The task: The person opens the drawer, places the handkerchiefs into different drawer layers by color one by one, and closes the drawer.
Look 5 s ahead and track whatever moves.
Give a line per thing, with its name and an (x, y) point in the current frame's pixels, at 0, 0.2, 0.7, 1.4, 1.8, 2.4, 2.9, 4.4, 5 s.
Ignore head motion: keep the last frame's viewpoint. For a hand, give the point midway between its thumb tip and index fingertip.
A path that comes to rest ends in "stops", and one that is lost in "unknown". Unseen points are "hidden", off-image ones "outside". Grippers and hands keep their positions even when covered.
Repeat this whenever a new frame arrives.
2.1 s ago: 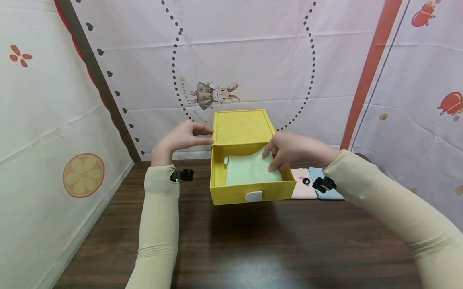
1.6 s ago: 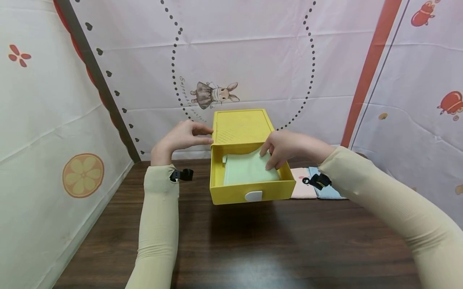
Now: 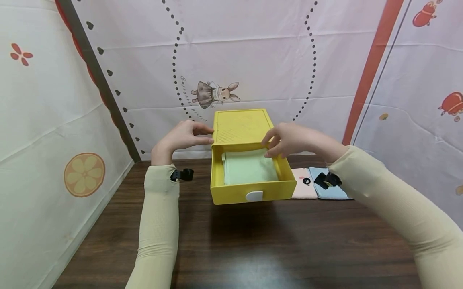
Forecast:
yellow drawer with white handle: (253, 191) (253, 191) (253, 191) (253, 191) (253, 191) (253, 191) (253, 191) (251, 182) (249, 171)
right hand: (262, 153) (261, 153) (267, 155) (275, 171) (277, 181) (276, 199) (267, 207) (256, 196) (252, 183)

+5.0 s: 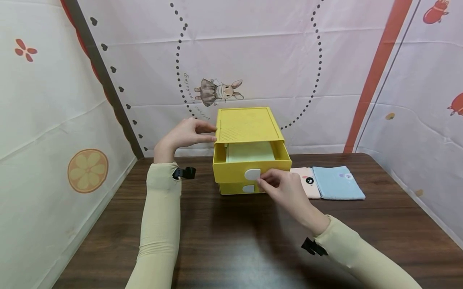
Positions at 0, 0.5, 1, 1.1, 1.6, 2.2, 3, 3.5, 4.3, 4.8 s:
yellow drawer with white handle: (252, 170) (252, 164) (251, 160) (251, 159) (250, 157) (249, 154) stops
right hand: (255, 182) (254, 175) (253, 170) (253, 169) (251, 166) (251, 162) (251, 160) (251, 161) (252, 176) (250, 179)

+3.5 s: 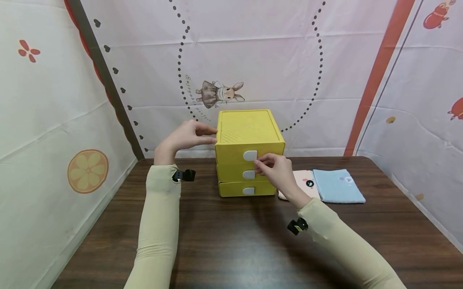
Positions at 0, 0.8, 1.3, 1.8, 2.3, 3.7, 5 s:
yellow drawer with white handle: (249, 173) (249, 173) (249, 173) (249, 172) (249, 176) (250, 189) (253, 202)
right hand: (252, 163) (252, 178) (251, 181) (251, 181) (251, 184) (253, 200) (256, 214)

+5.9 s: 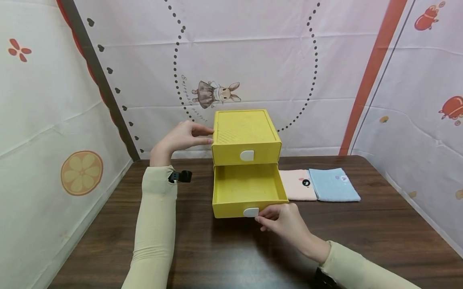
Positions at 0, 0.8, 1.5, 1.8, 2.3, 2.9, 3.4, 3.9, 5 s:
right hand: (254, 221) (253, 221) (265, 226) (274, 228) (288, 221) (305, 203) (318, 194) (328, 189) (341, 185)

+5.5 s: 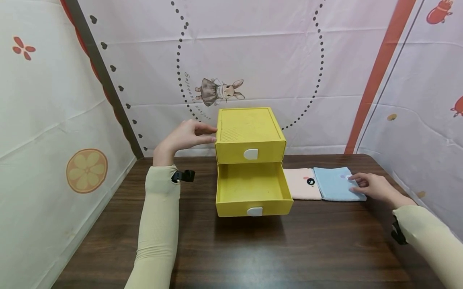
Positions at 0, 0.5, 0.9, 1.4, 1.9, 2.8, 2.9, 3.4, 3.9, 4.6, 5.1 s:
light blue handkerchief: (339, 184) (339, 183) (339, 183) (340, 183) (341, 183) (343, 181) (343, 181) (344, 178) (343, 175) (341, 174) (338, 173)
right hand: (348, 185) (345, 187) (344, 185) (346, 183) (348, 181) (352, 175) (352, 174) (354, 170) (354, 167) (352, 164) (350, 163)

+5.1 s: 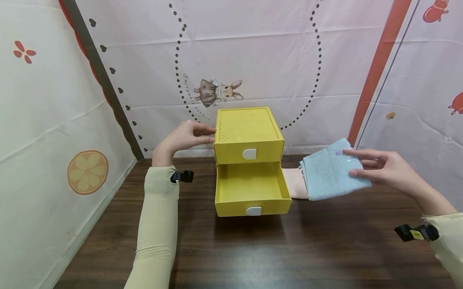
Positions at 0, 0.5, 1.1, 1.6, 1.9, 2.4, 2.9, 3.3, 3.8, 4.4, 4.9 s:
light blue handkerchief: (334, 172) (328, 170) (319, 172) (306, 172) (299, 171) (288, 170) (281, 172) (277, 174) (273, 178) (270, 181) (271, 182)
right hand: (348, 162) (343, 161) (333, 160) (319, 160) (311, 160) (300, 160) (292, 162) (287, 167) (280, 171) (273, 175) (275, 178)

